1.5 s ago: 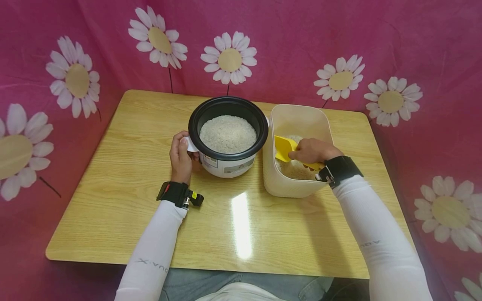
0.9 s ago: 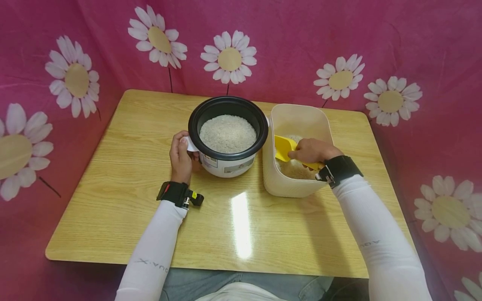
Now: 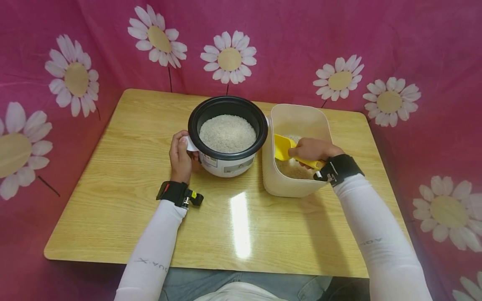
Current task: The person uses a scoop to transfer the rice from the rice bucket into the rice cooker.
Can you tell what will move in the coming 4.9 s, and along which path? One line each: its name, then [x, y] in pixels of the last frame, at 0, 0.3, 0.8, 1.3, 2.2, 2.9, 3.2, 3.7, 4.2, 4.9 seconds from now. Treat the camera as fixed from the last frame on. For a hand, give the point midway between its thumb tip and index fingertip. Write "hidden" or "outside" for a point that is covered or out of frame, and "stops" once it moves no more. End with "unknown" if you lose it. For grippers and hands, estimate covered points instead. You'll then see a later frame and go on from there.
yellow plastic scoop: [286, 149] [286, 146] [291, 138] [301, 134] [287, 123] [255, 115] [255, 108] [260, 103] [289, 97] [352, 123]
right hand: [294, 159] [295, 156] [300, 148] [311, 146] [300, 142] [271, 132] [271, 126] [275, 122] [300, 120] [351, 142]

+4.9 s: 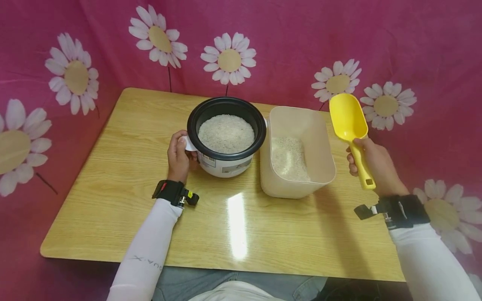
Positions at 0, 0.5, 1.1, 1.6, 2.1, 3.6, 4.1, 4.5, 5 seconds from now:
yellow plastic scoop: [350, 125] [345, 168] [350, 180] [355, 183] [347, 184] stops
right hand: [349, 144] [345, 183] [350, 195] [352, 208] [348, 208] [346, 207] unknown

